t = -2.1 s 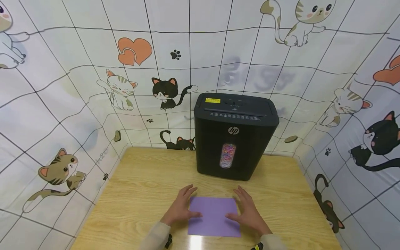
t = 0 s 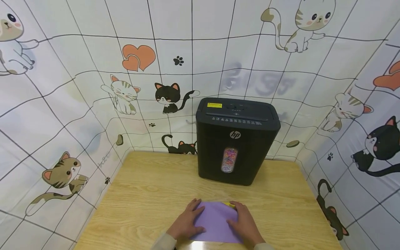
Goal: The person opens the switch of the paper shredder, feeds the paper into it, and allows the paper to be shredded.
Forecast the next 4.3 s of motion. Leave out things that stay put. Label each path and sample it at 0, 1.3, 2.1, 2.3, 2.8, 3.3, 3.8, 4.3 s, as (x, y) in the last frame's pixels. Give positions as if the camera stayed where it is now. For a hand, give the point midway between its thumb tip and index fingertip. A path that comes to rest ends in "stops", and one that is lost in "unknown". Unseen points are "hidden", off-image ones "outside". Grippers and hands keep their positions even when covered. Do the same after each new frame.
purple paper sheet: (215, 222) (215, 217) (217, 207) (217, 204) (220, 194) (222, 183) (225, 172) (227, 159)
left hand: (208, 219) (200, 209) (202, 198) (203, 195) (204, 186) (206, 175) (209, 163) (210, 151)
right hand: (231, 211) (237, 209) (240, 201) (241, 198) (243, 190) (246, 180) (250, 171) (253, 158)

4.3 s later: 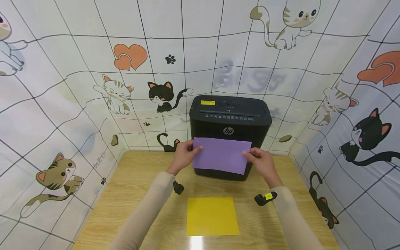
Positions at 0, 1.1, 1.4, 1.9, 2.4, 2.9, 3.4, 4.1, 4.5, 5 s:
purple paper sheet: (221, 156) (230, 130) (232, 119) (233, 105) (235, 95) (235, 97) (233, 100) (231, 102) stops
left hand: (205, 148) (211, 122) (212, 111) (213, 95) (216, 87) (216, 88) (215, 93) (214, 96) stops
right hand: (246, 154) (259, 126) (262, 115) (264, 100) (265, 90) (263, 91) (260, 96) (258, 101) stops

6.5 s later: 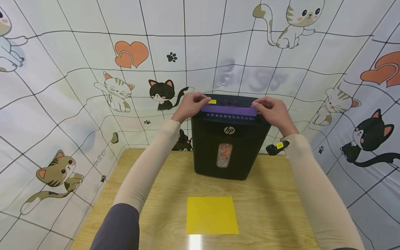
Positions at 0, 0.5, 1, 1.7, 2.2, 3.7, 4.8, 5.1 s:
left hand: (212, 100) (209, 96) (199, 106) (190, 128) (186, 146) (195, 191) (204, 213) (204, 213)
right hand: (256, 104) (253, 104) (258, 111) (265, 127) (268, 144) (241, 187) (223, 209) (223, 210)

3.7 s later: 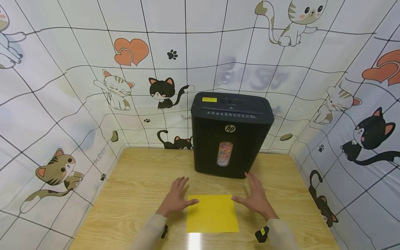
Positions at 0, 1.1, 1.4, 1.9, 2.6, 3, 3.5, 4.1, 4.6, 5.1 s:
left hand: (195, 189) (204, 211) stops
right hand: (242, 185) (223, 207) stops

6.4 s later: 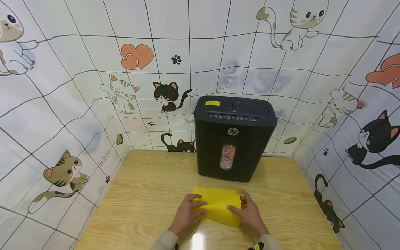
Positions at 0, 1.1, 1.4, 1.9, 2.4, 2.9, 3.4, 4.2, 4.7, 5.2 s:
yellow paper sheet: (216, 207) (220, 208) (219, 203) (220, 192) (222, 179) (225, 168) (227, 158) (231, 140) (234, 128) (237, 114)
left hand: (209, 208) (202, 199) (202, 194) (202, 183) (203, 169) (205, 159) (206, 149) (209, 129) (212, 116) (213, 103)
right hand: (237, 198) (242, 196) (243, 192) (244, 182) (247, 169) (252, 160) (255, 152) (261, 134) (265, 120) (268, 105)

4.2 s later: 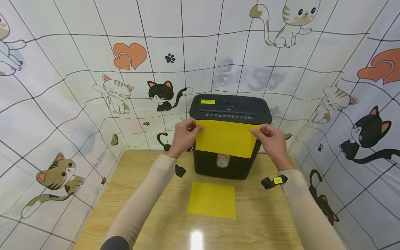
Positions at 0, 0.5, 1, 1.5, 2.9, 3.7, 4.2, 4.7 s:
yellow paper sheet: (226, 139) (229, 127) (232, 113) (235, 103) (236, 97) (232, 99) stops
left hand: (204, 128) (207, 115) (208, 102) (211, 90) (214, 87) (211, 91) stops
right hand: (256, 132) (260, 118) (262, 103) (266, 91) (264, 85) (259, 88) (259, 91) (258, 93)

